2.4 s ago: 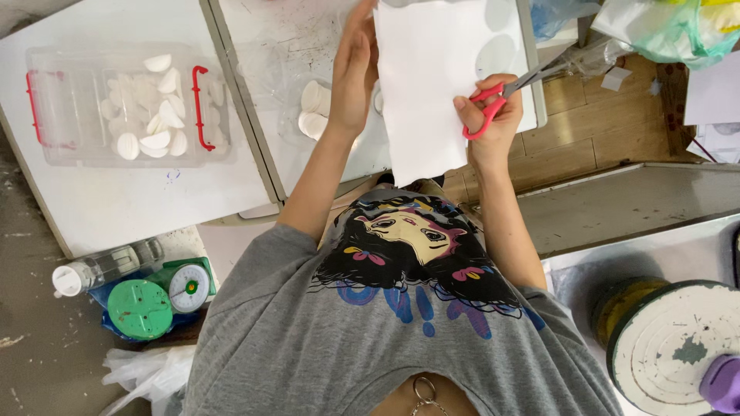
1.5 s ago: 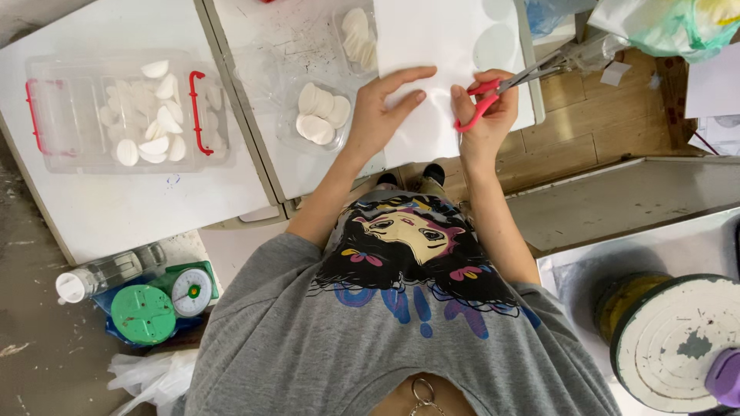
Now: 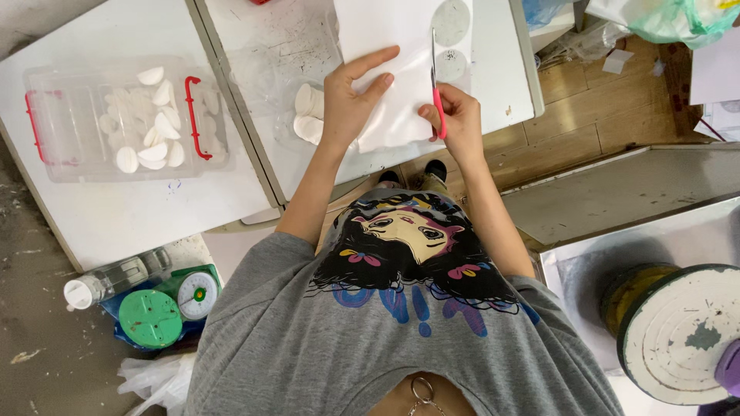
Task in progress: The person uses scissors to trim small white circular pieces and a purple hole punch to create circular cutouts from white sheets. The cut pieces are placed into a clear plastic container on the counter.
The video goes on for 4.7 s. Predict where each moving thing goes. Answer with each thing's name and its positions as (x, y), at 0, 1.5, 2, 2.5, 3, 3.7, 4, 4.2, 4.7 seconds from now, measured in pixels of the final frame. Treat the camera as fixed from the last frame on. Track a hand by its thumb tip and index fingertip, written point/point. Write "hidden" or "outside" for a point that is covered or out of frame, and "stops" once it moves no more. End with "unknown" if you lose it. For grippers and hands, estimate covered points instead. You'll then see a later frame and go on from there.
white paper sheet: (387, 52) (379, 72) (373, 78) (327, 64) (405, 70) (634, 261) (704, 369) (724, 399) (699, 410)
red-handled scissors: (436, 87) (446, 62) (463, 28) (490, 86) (452, 78) stops
punched paper scrap strip: (454, 40) (439, 51) (435, 53) (460, 61) stops
left hand: (391, 77)/(395, 50) (374, 98)/(375, 63) (368, 99)/(368, 66) (333, 85)/(321, 51) (400, 98)/(402, 65) (642, 227)/(663, 200) outside outside outside
right hand: (417, 105)/(421, 95) (456, 66)/(426, 67) (438, 34)/(449, 29) (472, 117)/(504, 86) (459, 82)/(458, 82) (631, 275)/(655, 262) (691, 371)/(710, 357) (706, 395)/(719, 388) (701, 411)/outside

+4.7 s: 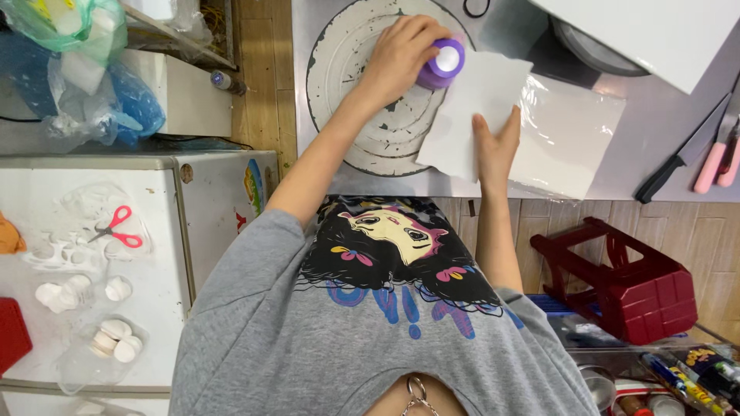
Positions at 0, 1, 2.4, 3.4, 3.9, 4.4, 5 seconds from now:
white paper sheet: (476, 116) (438, 114) (397, 131) (405, 76) (404, 82) (403, 84) (424, 32)
purple hole punch: (441, 62) (385, 92) (379, 99) (381, 83) (381, 88) (380, 93) (385, 78)
left hand: (437, 53)/(446, 35) (378, 97)/(399, 66) (371, 48)/(375, 61) (377, 22)/(363, 1) (374, 30)/outside (349, 44)/(355, 9) (384, 34)/outside
right hand: (475, 117)/(501, 99) (441, 117)/(456, 98) (398, 132)/(417, 104) (409, 106)/(433, 66) (406, 112)/(429, 72) (408, 111)/(429, 74) (430, 83)/(448, 54)

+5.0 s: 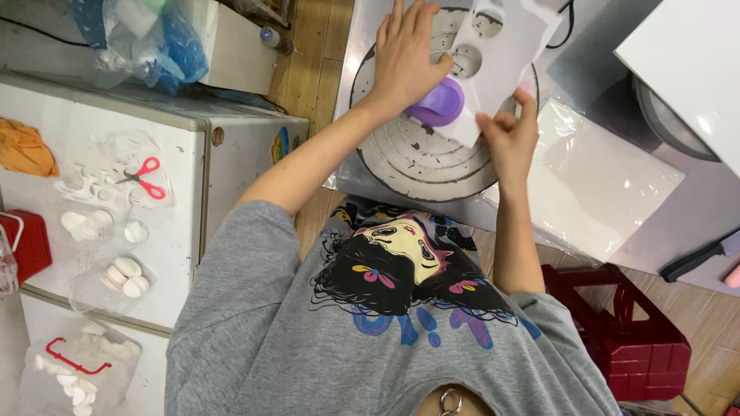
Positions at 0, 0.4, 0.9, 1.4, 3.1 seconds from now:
white paper sheet: (488, 62) (478, 57) (480, 56) (519, 68) (498, 115)
purple hole punch: (435, 99) (434, 99) (432, 92) (445, 118) (437, 102)
left hand: (445, 56)/(433, 5) (443, 55)/(433, 8) (420, 42)/outside (492, 70)/(523, 17) (460, 52)/(446, 55)
right hand: (480, 117)/(508, 91) (474, 107)/(498, 86) (476, 107)/(498, 90) (536, 105)/(546, 88) (487, 143)/(490, 144)

